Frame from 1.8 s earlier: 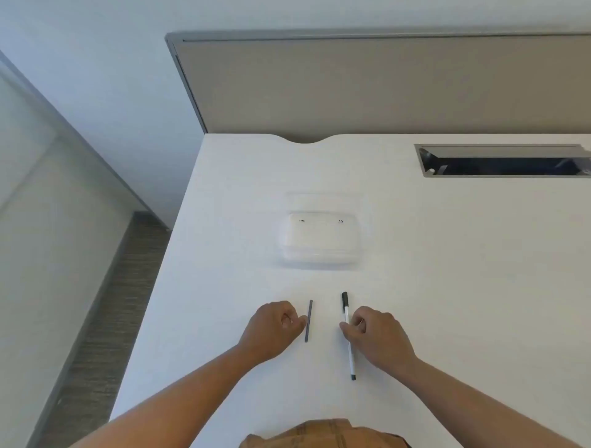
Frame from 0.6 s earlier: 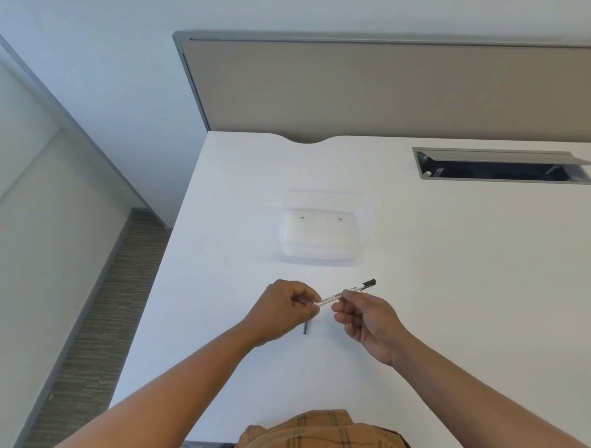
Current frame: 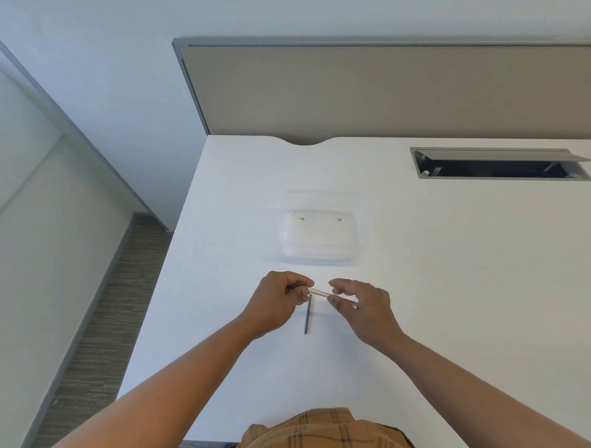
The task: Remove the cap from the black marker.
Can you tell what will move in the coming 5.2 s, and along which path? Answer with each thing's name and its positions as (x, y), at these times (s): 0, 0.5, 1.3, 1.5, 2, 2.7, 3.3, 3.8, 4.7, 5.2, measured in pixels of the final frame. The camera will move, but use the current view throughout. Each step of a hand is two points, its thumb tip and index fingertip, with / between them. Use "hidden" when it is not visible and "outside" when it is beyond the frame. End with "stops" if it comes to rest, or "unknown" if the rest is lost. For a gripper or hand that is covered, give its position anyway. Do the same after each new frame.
white marker with black cap: (340, 298) (341, 303) (346, 306) (350, 305) (352, 307) stops
left hand: (303, 288)/(310, 286) (301, 288)/(307, 290) (309, 294)/(309, 306) (309, 296)/(298, 308) (311, 303)/(300, 311) (313, 304)/(302, 313) (314, 303)/(300, 307) (313, 303)/(301, 311) (313, 304)/(297, 311) (313, 307)/(299, 316)
right hand: (331, 295)/(329, 284) (324, 298)/(318, 299) (323, 296)/(325, 309) (320, 297)/(328, 312) (319, 302)/(334, 317) (321, 302)/(334, 319) (322, 300)/(332, 314) (319, 302)/(333, 319) (321, 307)/(335, 322) (326, 310)/(333, 324)

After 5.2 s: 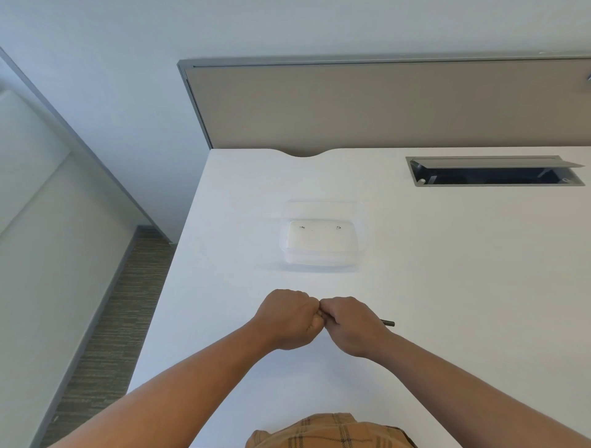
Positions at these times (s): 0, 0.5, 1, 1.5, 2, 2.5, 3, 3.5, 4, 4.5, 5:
white marker with black cap: (353, 315) (331, 307) (325, 305) (298, 294) (294, 294) (291, 296) (289, 295) (289, 294) (289, 296) (290, 298) (288, 301)
short black marker end plug: hidden hidden (320, 274) (336, 283) (335, 293) (333, 302) (332, 299) (331, 297) (331, 299) (334, 302) (358, 302)
left hand: (314, 312)/(301, 321) (317, 295)/(318, 300) (324, 290)/(323, 290) (318, 288)/(327, 288) (317, 293)/(327, 290) (318, 297)/(320, 302) (318, 293)/(312, 301) stops
right hand: (327, 314)/(333, 328) (325, 300)/(316, 310) (320, 298)/(327, 302) (343, 273)/(335, 299) (334, 289)/(335, 309) (333, 291)/(333, 316) (333, 295)/(334, 307) (336, 297)/(333, 303) (334, 302)/(334, 303) (340, 306)/(336, 308) (363, 310)/(360, 309)

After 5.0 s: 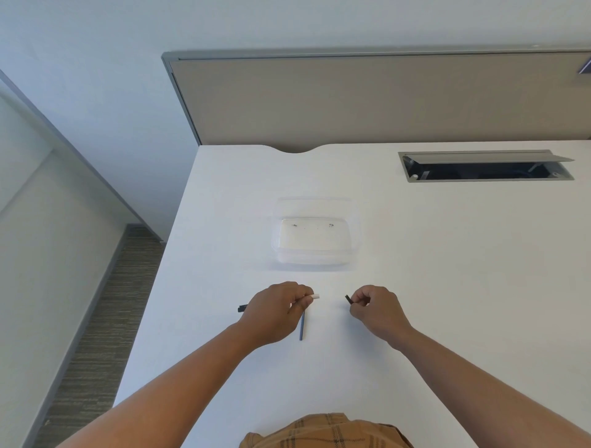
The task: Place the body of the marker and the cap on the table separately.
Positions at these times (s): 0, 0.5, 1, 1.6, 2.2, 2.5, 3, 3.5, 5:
white marker with black cap: (280, 302) (284, 293) (280, 292) (291, 308) (338, 267) (333, 269) (338, 270) (340, 267) (282, 262)
black ink refill stick: hidden hidden hidden hidden hidden hidden hidden (312, 297) (322, 289)
left hand: (309, 295)/(307, 305) (303, 281)/(307, 291) (295, 279)/(302, 288) (293, 277)/(301, 278) (313, 291)/(306, 291) (323, 300)/(310, 299) (312, 304)/(319, 295) (308, 302)/(317, 296) (314, 279)/(304, 299)
right hand: (356, 309)/(353, 308) (353, 306)/(360, 310) (351, 308)/(361, 312) (334, 305)/(336, 295) (331, 272)/(326, 271) (318, 282)/(318, 280) (325, 281)/(325, 280) (329, 274)/(329, 274) (314, 289)/(318, 298)

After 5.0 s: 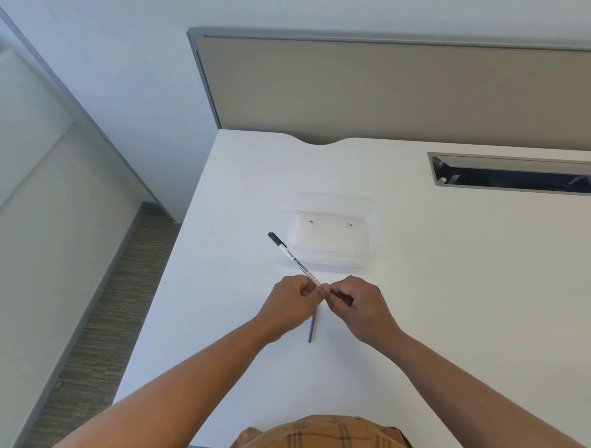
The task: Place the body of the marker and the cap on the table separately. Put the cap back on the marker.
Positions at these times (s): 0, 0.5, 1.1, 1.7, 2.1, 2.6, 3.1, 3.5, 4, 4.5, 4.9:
white marker with black cap: (297, 262) (285, 279) (282, 286) (277, 285) (276, 291) (274, 293) (276, 291) (275, 295) (271, 303) (270, 305) (278, 307)
blue-grey ink refill stick: (313, 323) (313, 323) (313, 323) (313, 323) (313, 323) (313, 323) (313, 323) (313, 323) (312, 325) (319, 320) (334, 269)
black ink refill stick: (338, 296) (336, 295) (337, 299) (343, 297) (348, 250) (328, 243) (328, 252) stops
left hand: (330, 284)/(317, 303) (312, 288)/(313, 288) (311, 291)/(315, 291) (307, 288)/(307, 290) (303, 286)/(307, 287) (298, 285)/(304, 288) (301, 283)/(307, 286) (296, 285)/(304, 289) (284, 293)/(292, 289) (280, 297)/(291, 290) (289, 300)/(301, 292)
right hand: (329, 294)/(332, 304) (328, 297)/(326, 303) (329, 302)/(329, 305) (341, 295)/(342, 306) (350, 250)/(337, 252) (334, 242)/(328, 243) (335, 235)/(328, 238) (338, 251)/(329, 250) (327, 314)/(315, 318) (330, 320)/(328, 323) (333, 277)/(332, 276)

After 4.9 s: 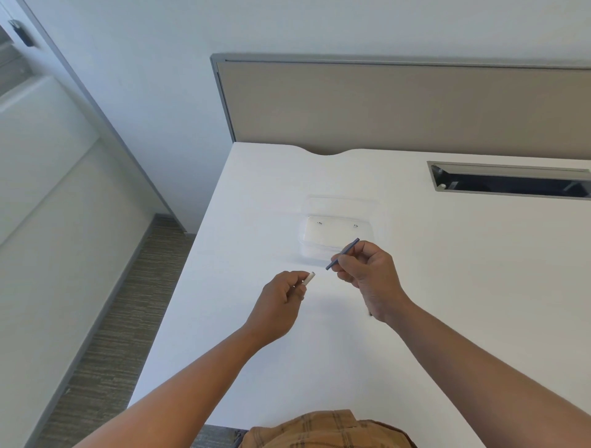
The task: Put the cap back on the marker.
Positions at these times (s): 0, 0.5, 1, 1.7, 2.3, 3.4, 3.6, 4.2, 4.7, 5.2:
white marker with black cap: (291, 292) (301, 297) (303, 298) (300, 297) (298, 298) (297, 281) (297, 281) (300, 272) (303, 267) (303, 268)
short black marker end plug: (370, 312) (370, 312) (370, 312) (370, 312) (366, 302) (343, 277) (344, 276) (344, 270) (346, 269) hidden
blue-grey ink refill stick: (343, 254) (341, 262) (330, 274) hidden hidden hidden hidden hidden hidden hidden
left hand: (301, 286)/(312, 278) (311, 291)/(323, 285) (316, 292)/(326, 284) (315, 291)/(323, 287) (314, 292)/(321, 287) (316, 275)/(331, 271) (317, 276)/(332, 271) (315, 272)/(330, 278) (330, 266)/(335, 272) (330, 266)/(332, 279)
right hand: (341, 263)/(340, 262) (340, 271)/(341, 272) (340, 288)/(336, 275) (379, 304)/(376, 299) (373, 313)/(375, 314) (354, 283)/(350, 286) (356, 280)/(349, 281) (344, 275)/(342, 274) (345, 271)/(344, 277) (346, 267)/(347, 281)

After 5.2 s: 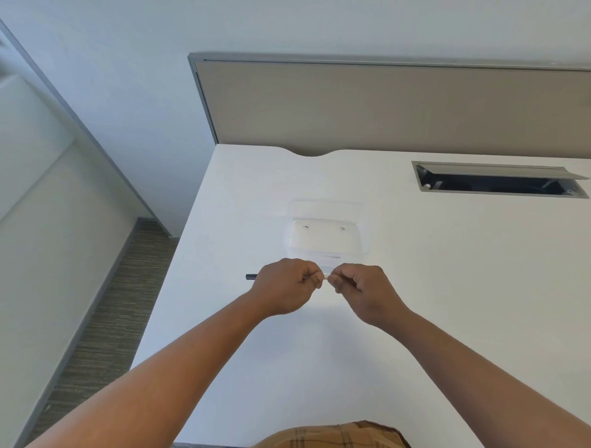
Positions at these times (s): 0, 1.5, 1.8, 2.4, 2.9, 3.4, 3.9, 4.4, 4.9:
white marker with black cap: (289, 277) (293, 286) (291, 285) (297, 285) (299, 287) (298, 282) (299, 289) (304, 289) (304, 280)
left hand: (317, 274)/(319, 287) (322, 280)/(323, 297) (321, 280)/(321, 297) (331, 279)/(328, 299) (333, 279)/(330, 300) (329, 279)/(328, 295) (329, 280)/(330, 300) (337, 281)/(336, 301) (335, 288)/(328, 294)
right hand: (332, 274)/(335, 289) (337, 280)/(338, 296) (336, 281)/(337, 294) (340, 279)/(342, 291) (343, 277)/(350, 297) (342, 282)/(354, 299) (340, 277)/(347, 300) (349, 276)/(351, 298) (343, 281)/(356, 299)

